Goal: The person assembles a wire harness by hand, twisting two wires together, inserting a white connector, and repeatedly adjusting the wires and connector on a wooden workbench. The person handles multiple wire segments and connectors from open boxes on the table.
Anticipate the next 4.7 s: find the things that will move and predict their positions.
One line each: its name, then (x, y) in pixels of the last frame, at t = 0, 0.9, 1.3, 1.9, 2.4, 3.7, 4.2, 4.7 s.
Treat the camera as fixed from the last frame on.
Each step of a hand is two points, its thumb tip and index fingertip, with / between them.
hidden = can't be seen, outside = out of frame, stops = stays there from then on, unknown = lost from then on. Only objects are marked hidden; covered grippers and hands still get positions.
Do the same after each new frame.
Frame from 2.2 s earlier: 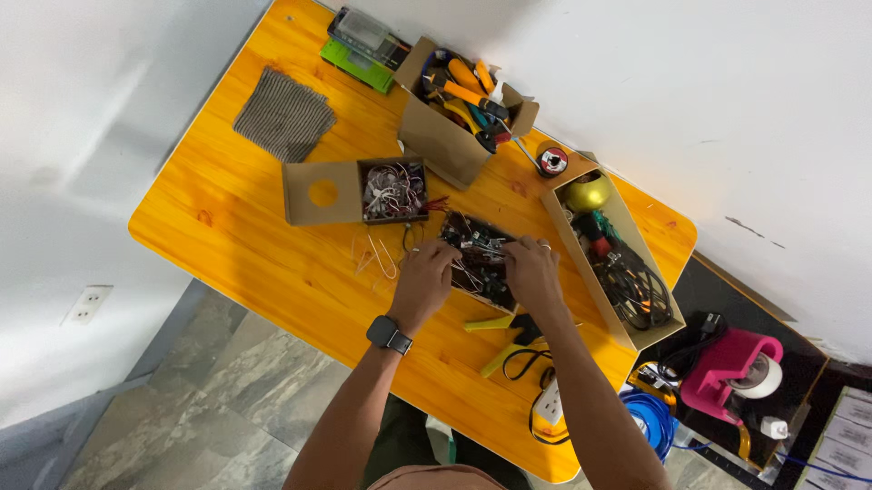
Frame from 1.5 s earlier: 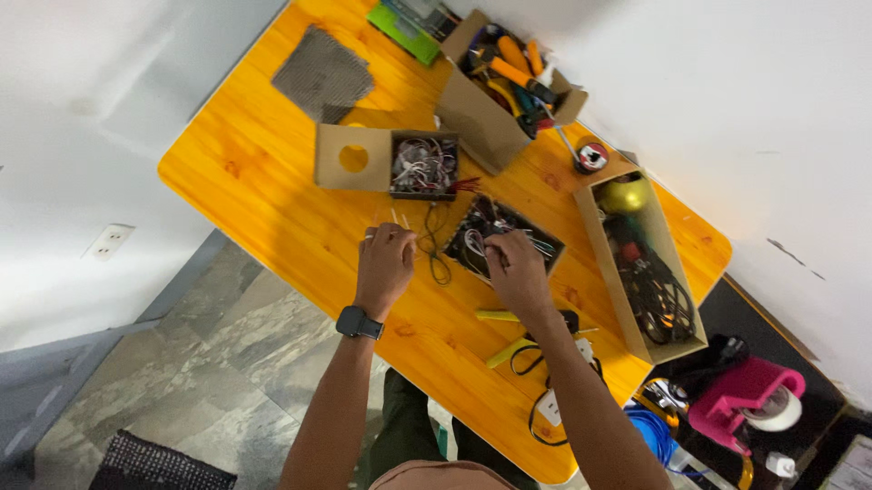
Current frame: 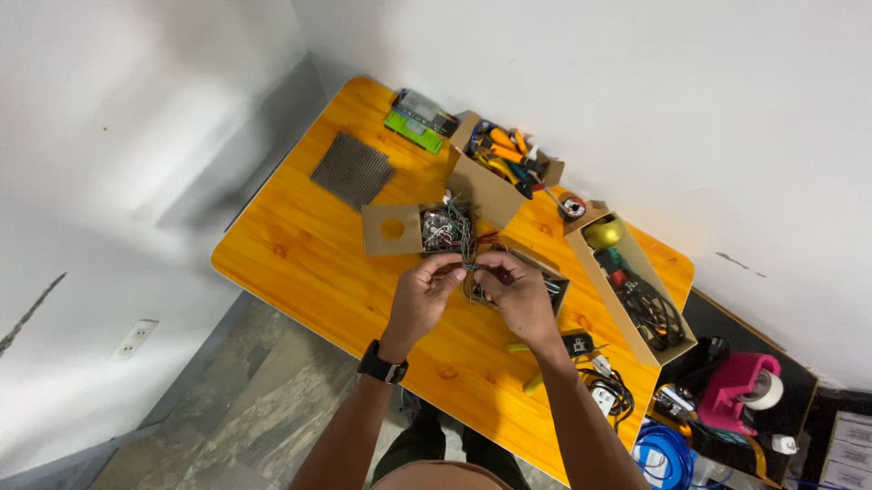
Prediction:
green and black wire pair with white connector: (466, 253) (563, 278) (611, 285) (609, 279) (614, 271) (596, 232) (599, 242) (567, 215)
left hand: (461, 273)/(464, 261) (562, 286)/(566, 276) (615, 308)/(612, 296) (611, 279)/(609, 277) (621, 280)/(616, 271) (592, 219)/(587, 221) (594, 242)/(602, 230) (539, 200)/(542, 206)
right hand: (479, 274)/(478, 267) (585, 296)/(584, 286) (632, 316)/(640, 304) (639, 298)/(641, 294) (638, 287)/(637, 276) (613, 255)/(611, 256) (608, 247)/(612, 254) (666, 246)/(664, 276)

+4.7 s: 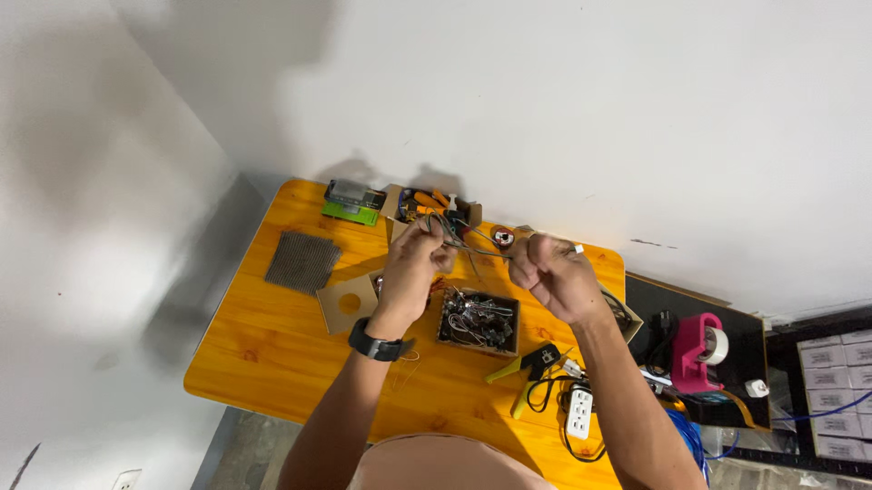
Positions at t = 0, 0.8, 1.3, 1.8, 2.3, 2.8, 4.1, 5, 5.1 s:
green and black wire pair with white connector: (466, 244) (471, 232) (477, 228) (475, 252) (481, 254) (510, 261) (505, 267) (499, 272) (498, 272)
left hand: (436, 238)/(439, 243) (419, 247)/(412, 248) (444, 247)/(427, 216) (444, 247)/(436, 220) (451, 285)/(446, 293) (493, 304)/(478, 248) (449, 299)/(454, 284) (484, 246)/(491, 237) (484, 249)/(492, 236)
right hand: (539, 246)/(551, 270) (545, 239)/(548, 231) (554, 223)/(555, 214) (546, 222)/(534, 212) (583, 213)/(570, 204) (574, 219)/(557, 215) (551, 209)/(557, 212) (492, 260)/(490, 260) (495, 257)/(494, 260)

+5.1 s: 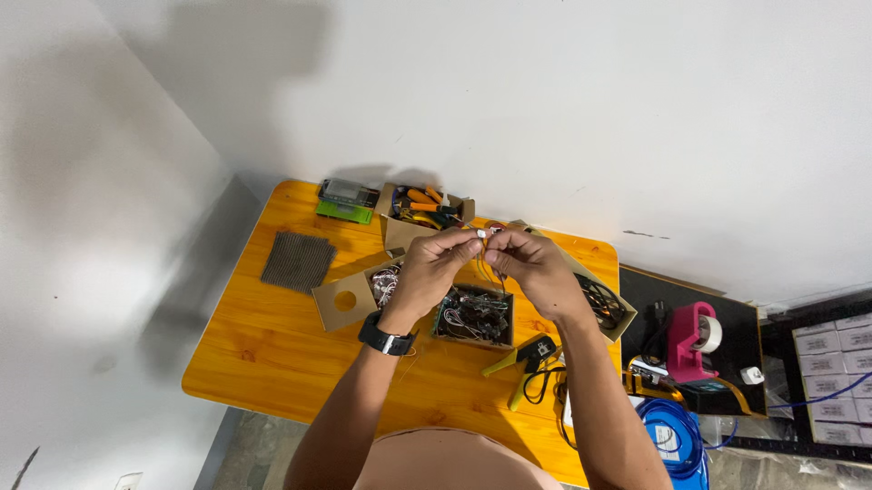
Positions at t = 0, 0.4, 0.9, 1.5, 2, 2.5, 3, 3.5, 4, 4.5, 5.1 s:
green and black wire pair with white connector: (490, 269) (489, 275) (490, 270) (494, 266) (494, 258) (498, 266) (512, 262) (533, 250) (533, 257) (529, 258) (506, 237)
left hand: (477, 246)/(484, 234) (479, 258)/(488, 241) (475, 252)/(489, 242) (472, 239)/(476, 240) (470, 226)/(475, 235) (417, 213)/(427, 220) (415, 207)/(425, 216) (453, 203)/(456, 211) (455, 178)/(454, 182) (434, 177)/(435, 203) (403, 196)/(416, 209)
right hand: (488, 254)/(487, 257) (493, 247)/(496, 252) (489, 247)/(490, 255) (495, 244)/(493, 251) (492, 252)/(492, 261) (517, 272)/(516, 283) (556, 284)/(552, 291) (588, 268)/(581, 272) (568, 292)/(564, 302) (577, 286)/(577, 294) (580, 242)/(572, 246)

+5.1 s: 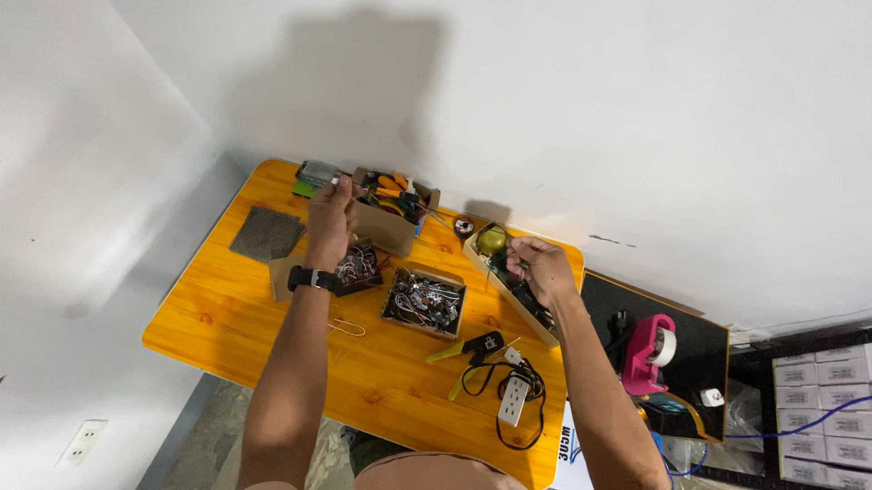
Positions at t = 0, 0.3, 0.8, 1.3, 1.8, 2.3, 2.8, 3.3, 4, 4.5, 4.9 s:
green and black wire pair with white connector: (443, 229) (446, 236) (459, 248) (462, 263) (460, 259) (429, 252) (386, 241) (358, 226) (358, 235) (352, 248) (349, 246)
left hand: (343, 178)/(356, 192) (356, 186)/(367, 197) (412, 221)/(424, 224) (461, 253)/(466, 261) (455, 240)/(458, 232) (431, 241)/(433, 237) (384, 242)/(385, 227) (362, 254)/(370, 248) (361, 215)/(364, 235) (346, 236)/(353, 247) (348, 236)/(354, 235)
right hand: (518, 242)/(511, 246) (521, 244)/(517, 246) (504, 250)/(509, 239) (461, 248)/(452, 239) (466, 251)/(463, 247) (432, 251)/(430, 240) (395, 231)/(389, 237) (383, 220)/(375, 225) (357, 241)/(357, 240) (356, 247)/(359, 239) (353, 250)/(350, 248)

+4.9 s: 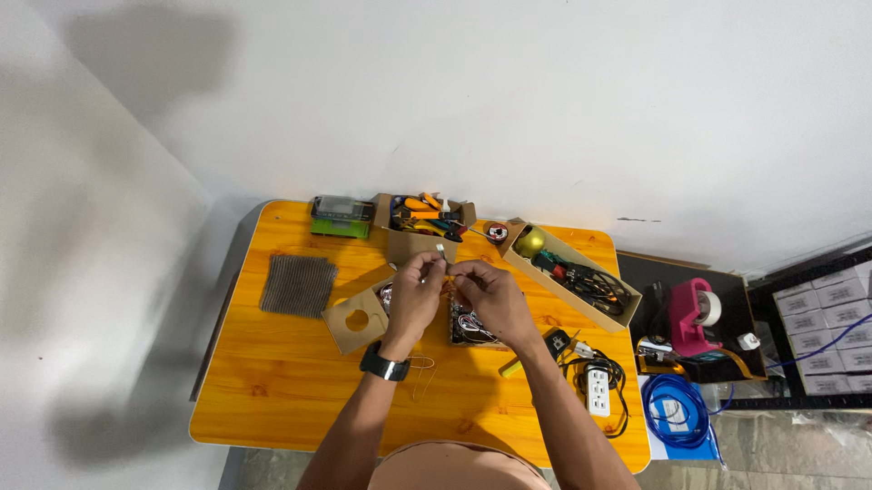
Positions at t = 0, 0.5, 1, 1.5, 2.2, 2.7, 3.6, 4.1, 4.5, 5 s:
green and black wire pair with white connector: (447, 275) (463, 271) (467, 267) (472, 263) (463, 253) (461, 246) (474, 267) (463, 266) (463, 268) (455, 276)
left hand: (441, 265)/(442, 262) (460, 275)/(464, 270) (462, 271)/(458, 265) (479, 256)/(466, 245) (462, 255)/(463, 245) (453, 253)/(449, 237) (479, 287)/(474, 277) (463, 253)/(464, 262) (461, 260)/(466, 257) (453, 256)/(447, 238)
right hand: (458, 279)/(451, 278) (469, 267)/(461, 263) (477, 255)/(472, 256) (479, 266)/(481, 245) (473, 256)/(470, 254) (478, 246)/(471, 239) (473, 251)/(470, 250) (467, 269)/(470, 265) (472, 271)/(474, 271) (467, 279)/(464, 279)

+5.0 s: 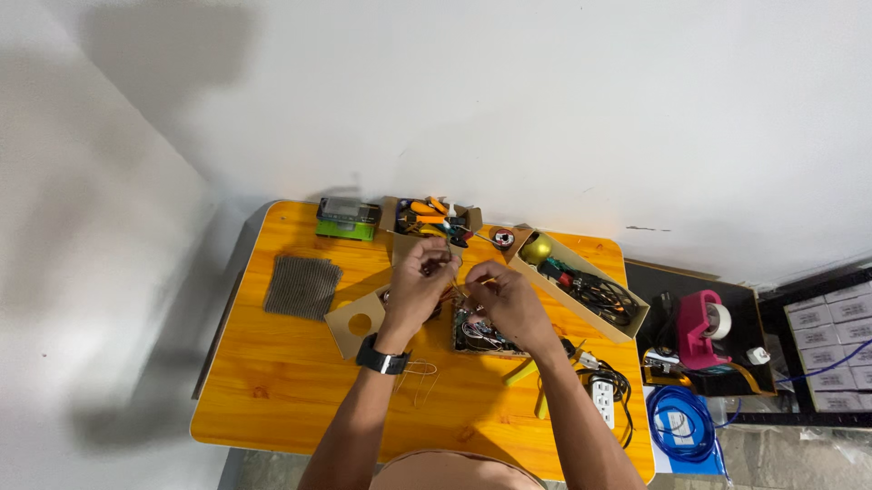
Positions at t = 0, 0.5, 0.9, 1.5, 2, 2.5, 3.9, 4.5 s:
green and black wire pair with white connector: (458, 283) (469, 276) (473, 273) (479, 269) (470, 268) (478, 285) (485, 304) (501, 309)
left hand: (456, 263)/(450, 244) (463, 276)/(458, 249) (466, 273)/(472, 273) (478, 291)/(471, 267) (419, 272)/(430, 259) (474, 280)/(477, 272) (461, 279)/(458, 275) (512, 332)/(499, 296)
right hand: (469, 287)/(467, 286) (473, 270)/(468, 273) (482, 262)/(475, 264) (492, 259)/(486, 255) (517, 259)/(508, 259) (482, 292)/(481, 280) (513, 332)/(509, 334) (505, 313)/(494, 319)

